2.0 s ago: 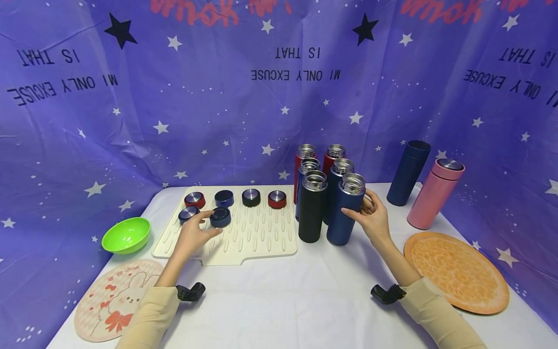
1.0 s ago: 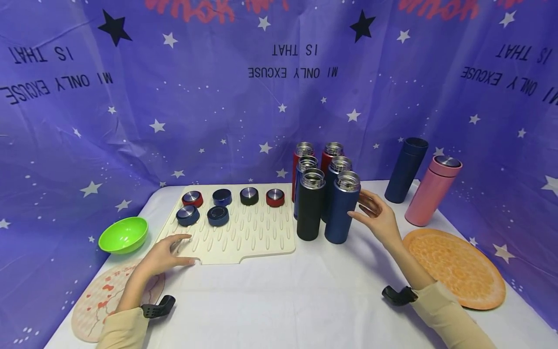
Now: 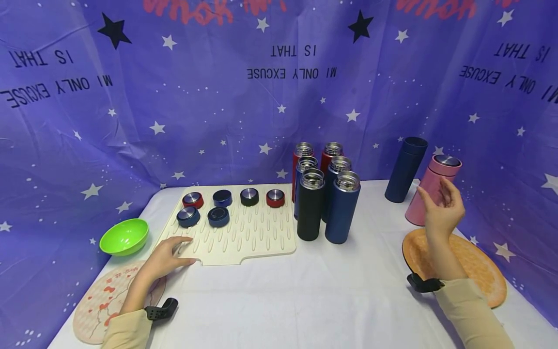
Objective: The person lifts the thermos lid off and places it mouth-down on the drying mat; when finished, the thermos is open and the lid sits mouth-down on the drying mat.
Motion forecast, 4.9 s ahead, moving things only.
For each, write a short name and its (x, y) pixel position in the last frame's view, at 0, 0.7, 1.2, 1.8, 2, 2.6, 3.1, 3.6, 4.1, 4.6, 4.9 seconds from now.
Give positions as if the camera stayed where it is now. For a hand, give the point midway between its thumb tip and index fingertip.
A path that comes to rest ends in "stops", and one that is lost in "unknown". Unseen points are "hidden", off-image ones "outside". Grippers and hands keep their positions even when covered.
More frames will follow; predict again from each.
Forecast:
pink thermos body: (430, 195) (430, 195) (429, 194) (425, 195) (427, 193) (414, 200) (378, 210) (335, 211) (314, 223) (300, 224) (300, 225)
pink lid with steel top: (446, 164) (446, 165) (445, 163) (442, 162) (443, 159) (424, 159) (377, 166) (321, 175) (285, 201) (276, 213) (274, 215)
right hand: (431, 182) (443, 178) (443, 177) (439, 175) (440, 173) (424, 179) (384, 188) (333, 194) (300, 214) (292, 224) (291, 227)

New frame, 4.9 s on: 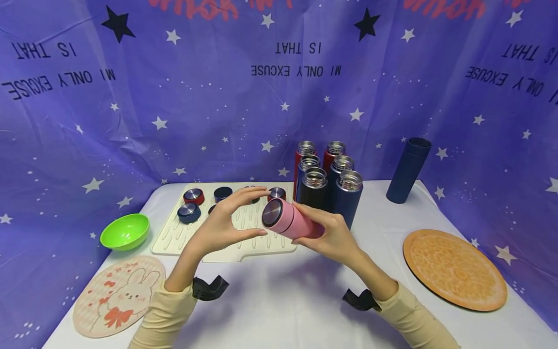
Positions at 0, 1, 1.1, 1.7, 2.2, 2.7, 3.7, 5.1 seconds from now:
pink thermos body: (302, 225) (301, 233) (303, 235) (304, 242) (301, 237) (310, 246) (308, 241) (309, 234)
pink lid with steel top: (276, 214) (269, 226) (268, 227) (263, 226) (263, 224) (268, 232) (267, 227) (267, 222)
left hand: (264, 215) (271, 229) (270, 229) (267, 229) (269, 227) (269, 234) (269, 229) (271, 225)
right hand: (292, 226) (291, 234) (293, 234) (289, 239) (288, 239) (296, 239) (292, 237) (292, 236)

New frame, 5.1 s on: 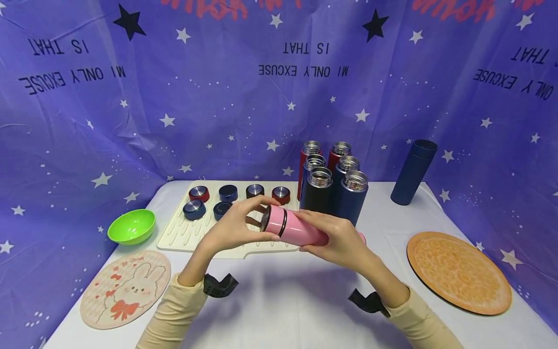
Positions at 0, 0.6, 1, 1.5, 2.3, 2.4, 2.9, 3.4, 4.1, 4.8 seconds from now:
pink thermos body: (314, 233) (314, 234) (318, 238) (316, 232) (321, 232) (323, 232) (344, 232) (368, 225) (395, 212) (393, 203)
pink lid with steel top: (273, 220) (275, 221) (277, 222) (275, 221) (262, 205) (262, 205) (261, 207) stops
left hand: (277, 223) (275, 221) (277, 224) (274, 219) (261, 204) (262, 204) (262, 207) stops
right hand: (297, 234) (298, 235) (301, 234) (301, 234) (312, 223) (315, 224) (346, 221) (375, 213) (406, 199) (404, 189)

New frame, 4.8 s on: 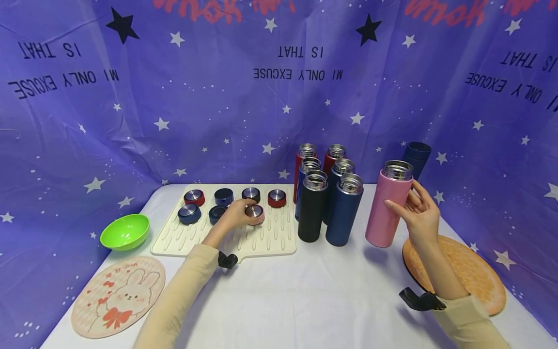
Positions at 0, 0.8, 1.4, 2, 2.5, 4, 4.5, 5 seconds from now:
pink thermos body: (388, 205) (379, 198) (376, 190) (372, 180) stops
navy thermos body: (414, 167) (414, 167) (414, 167) (414, 167) (414, 167) (414, 167) (414, 179) (414, 180)
left hand: (256, 212) (237, 221) (221, 235) (217, 243) (210, 245) (206, 251) stops
right hand: (398, 191) (386, 185) (379, 176) (371, 167) (368, 166) (417, 165) (421, 161) (421, 163)

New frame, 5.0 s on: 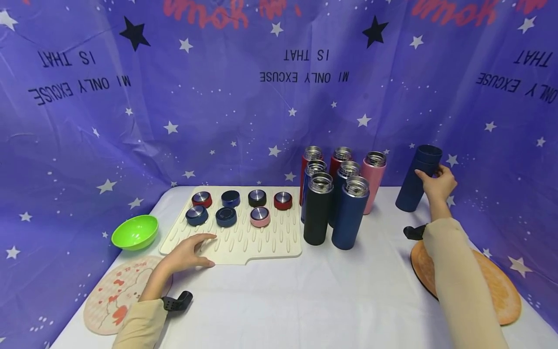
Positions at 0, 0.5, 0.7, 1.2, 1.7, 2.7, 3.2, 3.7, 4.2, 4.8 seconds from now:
navy thermos body: (415, 182) (414, 183) (415, 183) (419, 187) (427, 190) (386, 221) (347, 234) (332, 241) (319, 243) (315, 252)
navy thermos lid: (429, 153) (429, 153) (429, 154) (432, 157) (441, 154) (387, 182) (337, 199) (307, 215) (291, 219) (281, 236)
left hand: (212, 251) (212, 251) (213, 251) (213, 251) (212, 252) (212, 252) (213, 252) (228, 240) (265, 221) (285, 236)
right hand: (430, 165) (428, 165) (428, 165) (429, 166) (438, 167) (391, 202) (347, 217) (320, 228) (306, 231) (297, 245)

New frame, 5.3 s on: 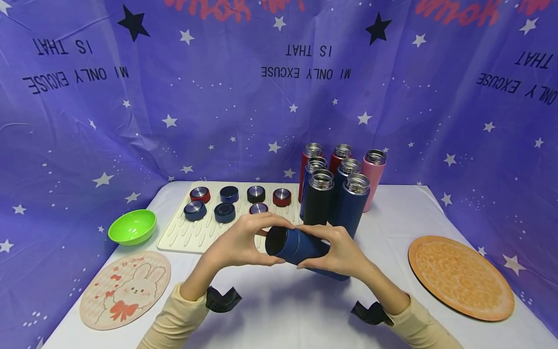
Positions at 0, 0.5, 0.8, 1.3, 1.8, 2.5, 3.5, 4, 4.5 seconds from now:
navy thermos lid: (280, 242) (276, 238) (275, 238) (273, 229) (276, 233) stops
left hand: (286, 246) (279, 242) (277, 241) (278, 229) (280, 235) stops
right hand: (296, 249) (303, 247) (302, 248) (299, 243) (302, 243) stops

